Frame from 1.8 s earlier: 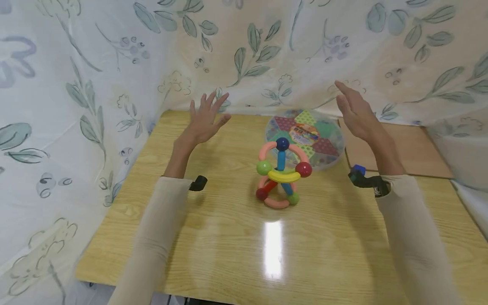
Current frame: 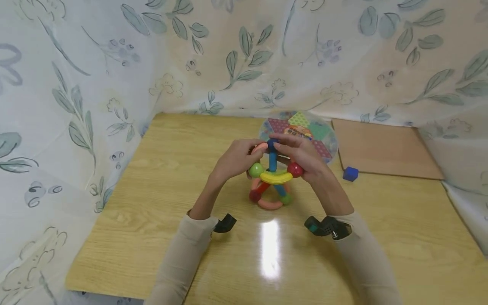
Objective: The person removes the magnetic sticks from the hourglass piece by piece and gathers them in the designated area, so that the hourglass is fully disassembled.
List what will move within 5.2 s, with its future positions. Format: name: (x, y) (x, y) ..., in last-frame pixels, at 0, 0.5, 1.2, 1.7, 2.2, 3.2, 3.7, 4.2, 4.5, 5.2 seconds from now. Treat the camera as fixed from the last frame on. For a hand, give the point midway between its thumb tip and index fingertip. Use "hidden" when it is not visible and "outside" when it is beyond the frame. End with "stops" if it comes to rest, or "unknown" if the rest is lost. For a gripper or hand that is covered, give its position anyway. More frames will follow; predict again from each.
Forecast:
pink curved magnetic stick: (259, 148) (256, 147) (253, 145) (235, 136) (164, 137) (158, 144) (157, 147) stops
left hand: (268, 154) (266, 150) (261, 146) (242, 137) (171, 136) (159, 142) (217, 132) (265, 173) stops

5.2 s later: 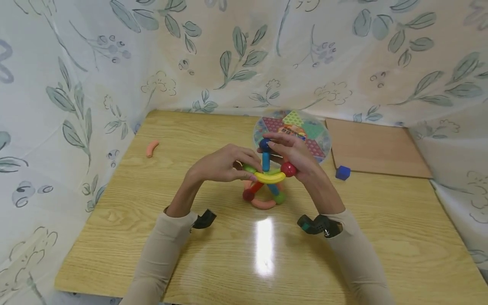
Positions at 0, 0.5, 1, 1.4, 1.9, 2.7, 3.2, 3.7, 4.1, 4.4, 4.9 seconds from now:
green magnetic ball: (249, 169) (247, 171) (246, 174) (245, 175) (243, 175) (239, 173) (217, 156) (168, 138) (145, 135) (144, 126) (144, 126)
left hand: (261, 177) (260, 178) (259, 181) (259, 181) (258, 181) (256, 175) (237, 154) (191, 125) (161, 123) (145, 119) (208, 129)

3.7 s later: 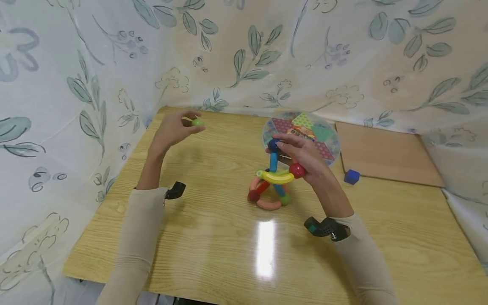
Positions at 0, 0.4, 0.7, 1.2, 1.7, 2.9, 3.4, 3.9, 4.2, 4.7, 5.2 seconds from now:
green magnetic ball: (197, 123) (168, 122) (153, 146) stops
yellow curved magnetic stick: (278, 179) (278, 179) (278, 179) (278, 179) (278, 179) (283, 179) (176, 140) (149, 153) (152, 153) (150, 154) (148, 154)
left hand: (204, 122) (173, 118) (158, 114) (220, 126) (277, 166) (287, 182) (180, 142) (152, 154) (152, 155) (173, 143) (261, 148)

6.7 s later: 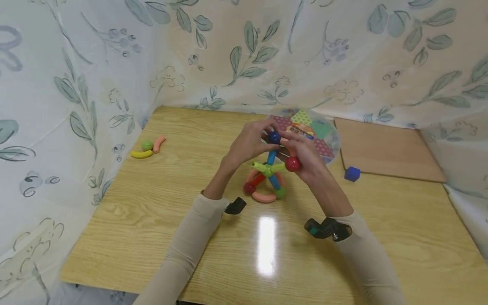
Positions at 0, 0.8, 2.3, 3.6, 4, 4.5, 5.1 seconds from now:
dark blue magnetic ball: (274, 137) (270, 137) (183, 129) (168, 131) stops
left hand: (282, 140) (279, 139) (184, 129) (168, 128) (163, 132) (190, 120) (285, 143)

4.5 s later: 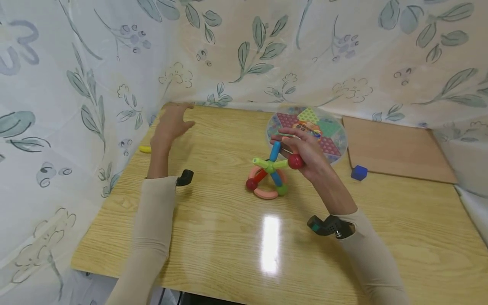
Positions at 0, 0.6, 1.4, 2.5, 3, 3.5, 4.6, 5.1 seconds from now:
pink curved magnetic stick: hidden (294, 145) (289, 144) (254, 126) (178, 144) (164, 153) stops
left hand: (197, 115) (291, 140) (286, 143) (250, 130) (177, 149) (165, 157) (258, 154) (295, 162)
right hand: (282, 134) (289, 128) (284, 132) (282, 142) (280, 142) (279, 142) (282, 133) (287, 126)

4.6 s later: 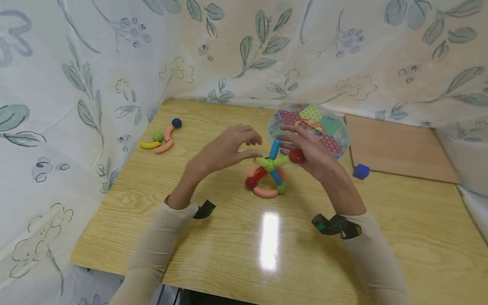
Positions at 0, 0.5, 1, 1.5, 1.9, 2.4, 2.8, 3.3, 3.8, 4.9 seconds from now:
red magnetic ball: (297, 156) (291, 155) (283, 157) (280, 158) (278, 157) (257, 132) (170, 112) (150, 126) (146, 136) (147, 140)
left hand: (260, 151) (298, 160) (287, 159) (285, 160) (284, 160) (261, 136) (175, 113) (151, 129) (146, 133) (145, 126)
right hand: (285, 130) (290, 123) (275, 152) (279, 165) (281, 164) (271, 162) stops

